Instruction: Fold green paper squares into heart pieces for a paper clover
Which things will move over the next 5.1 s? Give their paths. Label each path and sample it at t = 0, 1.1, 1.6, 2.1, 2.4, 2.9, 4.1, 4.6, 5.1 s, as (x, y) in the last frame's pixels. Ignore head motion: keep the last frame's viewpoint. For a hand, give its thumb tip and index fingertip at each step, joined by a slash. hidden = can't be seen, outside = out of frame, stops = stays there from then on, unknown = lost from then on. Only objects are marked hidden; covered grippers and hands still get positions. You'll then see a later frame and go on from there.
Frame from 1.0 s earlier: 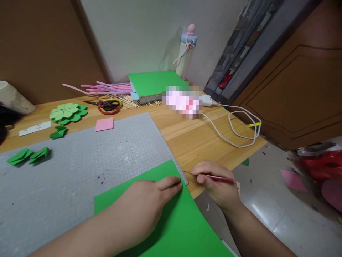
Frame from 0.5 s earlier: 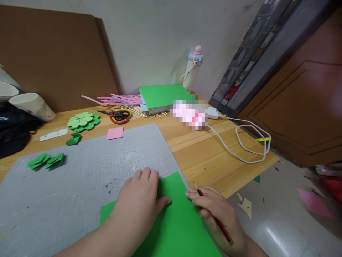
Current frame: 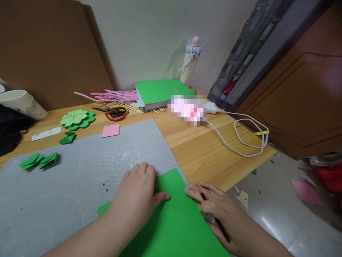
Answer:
large green paper sheet: (170, 230) (170, 228) (160, 226) (101, 212) (101, 245) (113, 246) (130, 232) (143, 180) (132, 161)
red and black pencil: (213, 212) (205, 205) (211, 206) (218, 207) (210, 210) (210, 206) (233, 229) (222, 139) (161, 110)
left hand: (164, 195)/(154, 180) (161, 179)/(172, 179) (93, 178)/(89, 181) outside outside outside outside/(43, 252) outside (162, 229)/(172, 203)
right hand: (209, 216)/(197, 214) (203, 217)/(188, 207) unknown

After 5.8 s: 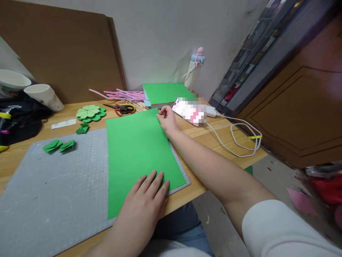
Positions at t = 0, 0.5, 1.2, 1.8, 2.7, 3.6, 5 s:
red and black pencil: (164, 114) (169, 131) (169, 129) (168, 129) (167, 129) (166, 127) (168, 125)
left hand: (163, 198)/(170, 183) (169, 210)/(178, 190) (179, 215)/(186, 193) (181, 214)/(186, 192) (179, 212)/(186, 191) (184, 194)/(183, 176) (173, 179)/(175, 181)
right hand: (157, 115)/(161, 112) (164, 135)/(166, 132) (163, 134)/(166, 132) (161, 134)/(165, 131) (161, 135)/(163, 130) (161, 133)/(164, 129) (163, 131)/(165, 127)

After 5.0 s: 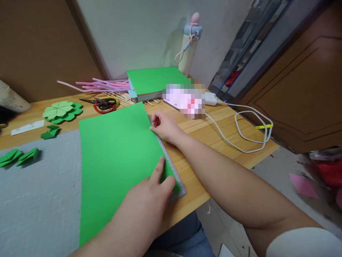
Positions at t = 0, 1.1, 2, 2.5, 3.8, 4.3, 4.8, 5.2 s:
red and black pencil: (157, 121) (157, 121) (156, 121) (157, 120) (190, 154) stops
right hand: (152, 129)/(153, 124) (152, 129)/(154, 123) (151, 129)/(154, 123) (152, 128)/(154, 123) (173, 145)/(188, 158) (173, 148)/(184, 160) stops

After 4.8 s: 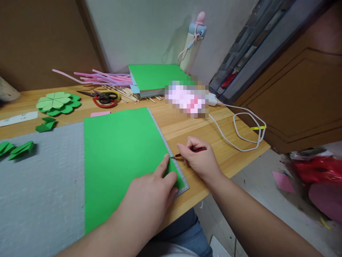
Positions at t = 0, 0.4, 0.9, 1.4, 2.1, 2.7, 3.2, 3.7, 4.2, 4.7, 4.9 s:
red and black pencil: (190, 152) (190, 152) (189, 153) (189, 151) (192, 135) (179, 129) stops
left hand: (172, 187)/(171, 186) (171, 187)/(170, 187) (172, 187)/(171, 187) (171, 187)/(171, 186) (118, 164)/(119, 156) (17, 192)/(61, 173) (37, 185)/(73, 167) (65, 179)/(75, 157) (103, 188)/(102, 178) stops
right hand: (178, 144)/(189, 156) (179, 144)/(190, 156) (179, 144)/(190, 156) (179, 144)/(189, 155) (189, 136)/(182, 133) (177, 144)/(172, 141) (180, 213)/(167, 207) (183, 213)/(168, 204) (186, 212)/(170, 202) (192, 215)/(182, 200) (193, 214)/(183, 198)

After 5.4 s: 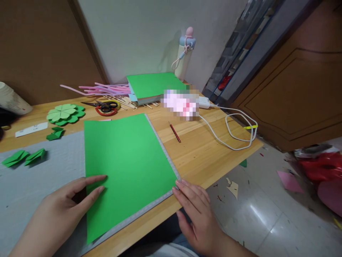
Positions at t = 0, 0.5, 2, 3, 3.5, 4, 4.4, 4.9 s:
large green paper sheet: (126, 163) (126, 163) (81, 182) (86, 186) (84, 187) (84, 185) (84, 185) (73, 181)
left hand: (106, 187)/(105, 180) (104, 183)/(102, 173) outside (95, 247)/(124, 220) (91, 247)/(126, 218) (97, 245)/(126, 219) (100, 237)/(122, 211) outside/(21, 253)
right hand: (183, 211)/(173, 190) (184, 210)/(172, 192) (122, 205)/(135, 216) (145, 206)/(136, 203) (145, 208)/(131, 200) (146, 207)/(132, 199) (146, 207)/(130, 199) (125, 217)/(120, 191)

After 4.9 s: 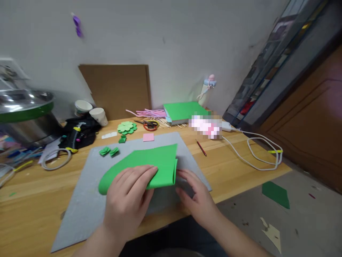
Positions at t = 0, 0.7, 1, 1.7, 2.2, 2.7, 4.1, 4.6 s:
large green paper sheet: (145, 163) (147, 176) (150, 177) stops
left hand: (148, 183)/(158, 172) (137, 194)/(136, 183) (109, 216)/(108, 196) (152, 238)/(153, 211) (154, 228)/(157, 209) (156, 230)/(157, 209) (116, 201)/(129, 187) (142, 233)/(145, 208)
right hand: (178, 188)/(174, 172) (135, 179)/(140, 178) (141, 184)/(146, 186) stops

